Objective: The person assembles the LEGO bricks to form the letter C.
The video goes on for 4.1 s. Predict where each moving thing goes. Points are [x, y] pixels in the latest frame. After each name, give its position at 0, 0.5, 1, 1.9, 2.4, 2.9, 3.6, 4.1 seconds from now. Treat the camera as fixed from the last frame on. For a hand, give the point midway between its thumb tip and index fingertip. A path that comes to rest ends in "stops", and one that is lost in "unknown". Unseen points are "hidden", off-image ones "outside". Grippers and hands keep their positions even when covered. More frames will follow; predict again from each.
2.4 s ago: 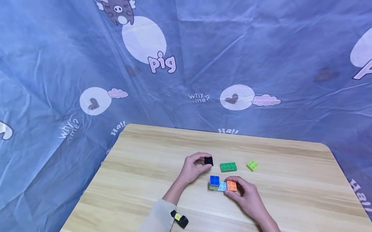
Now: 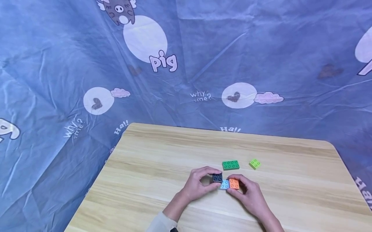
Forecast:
black square brick: [217, 178] [217, 177] [217, 177] [220, 179] [215, 178] [215, 177] [213, 172] [213, 172]
long green brick: [230, 165] [230, 165] [230, 165] [230, 165] [231, 164] [232, 167] [239, 166] [228, 170]
left hand: [225, 182] [225, 180] [227, 179] [230, 182] [225, 181] [225, 180] [222, 174] [222, 174]
right hand: [233, 186] [232, 186] [232, 186] [241, 175] [236, 165] [236, 168] [244, 167] [233, 172]

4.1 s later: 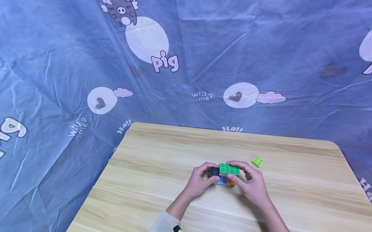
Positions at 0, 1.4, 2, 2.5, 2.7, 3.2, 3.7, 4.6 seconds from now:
lime square brick: [257, 162] [257, 162] [257, 162] [257, 162] [257, 162] [257, 162] [250, 167] [239, 175]
right hand: [234, 172] [229, 174] [228, 174] [251, 163] [269, 161] [263, 163] [257, 168] [246, 174]

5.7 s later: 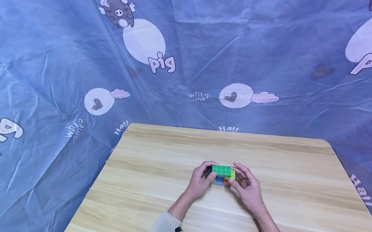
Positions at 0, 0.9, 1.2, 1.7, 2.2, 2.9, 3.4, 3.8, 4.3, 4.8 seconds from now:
black square brick: [210, 169] [210, 169] [210, 169] [210, 169] [210, 169] [212, 159] [210, 156] stops
long green brick: [221, 171] [222, 170] [222, 170] [221, 170] [222, 169] [222, 155] [218, 152] stops
lime square brick: [232, 175] [233, 172] [233, 172] [232, 173] [233, 172] [231, 162] [227, 157] stops
left hand: [221, 171] [221, 171] [222, 170] [221, 171] [222, 171] [216, 163] stops
right hand: [237, 174] [238, 172] [238, 173] [238, 173] [238, 173] [238, 172] [232, 175] [229, 178] stops

